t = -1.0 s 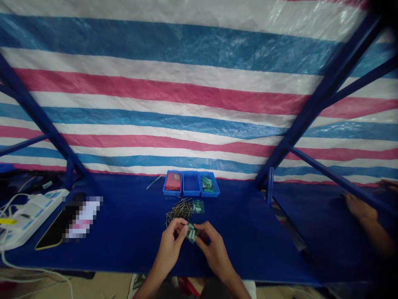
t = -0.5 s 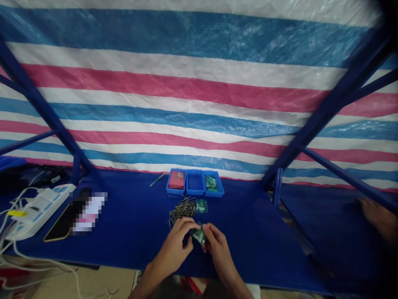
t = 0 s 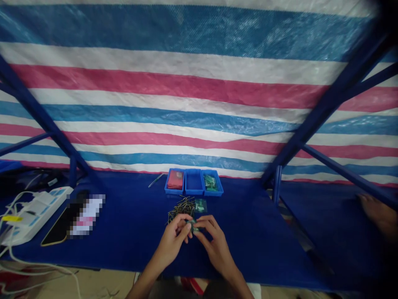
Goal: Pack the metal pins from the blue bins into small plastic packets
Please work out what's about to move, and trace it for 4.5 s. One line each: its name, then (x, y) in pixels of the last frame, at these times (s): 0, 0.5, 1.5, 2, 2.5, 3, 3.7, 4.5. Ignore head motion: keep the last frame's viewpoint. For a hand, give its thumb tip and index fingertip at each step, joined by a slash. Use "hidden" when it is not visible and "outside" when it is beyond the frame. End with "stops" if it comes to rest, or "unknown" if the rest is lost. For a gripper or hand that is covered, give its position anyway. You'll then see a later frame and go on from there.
small green plastic packet: (193, 226) (193, 224) (191, 225) (193, 235) (193, 233) (190, 228) (211, 185) (209, 183)
left hand: (189, 222)/(192, 218) (190, 227)/(190, 231) (191, 229)/(192, 233) (191, 230)/(194, 239) (191, 235)/(194, 227) (190, 226)/(190, 236) (171, 223)/(174, 226) (186, 226)/(188, 214)
right hand: (198, 230)/(195, 227) (204, 219)/(198, 221) (203, 225)/(197, 228) (199, 239)/(194, 231) (201, 229)/(198, 228) (199, 233)/(196, 226) (215, 187)/(214, 185) (205, 208)/(204, 207)

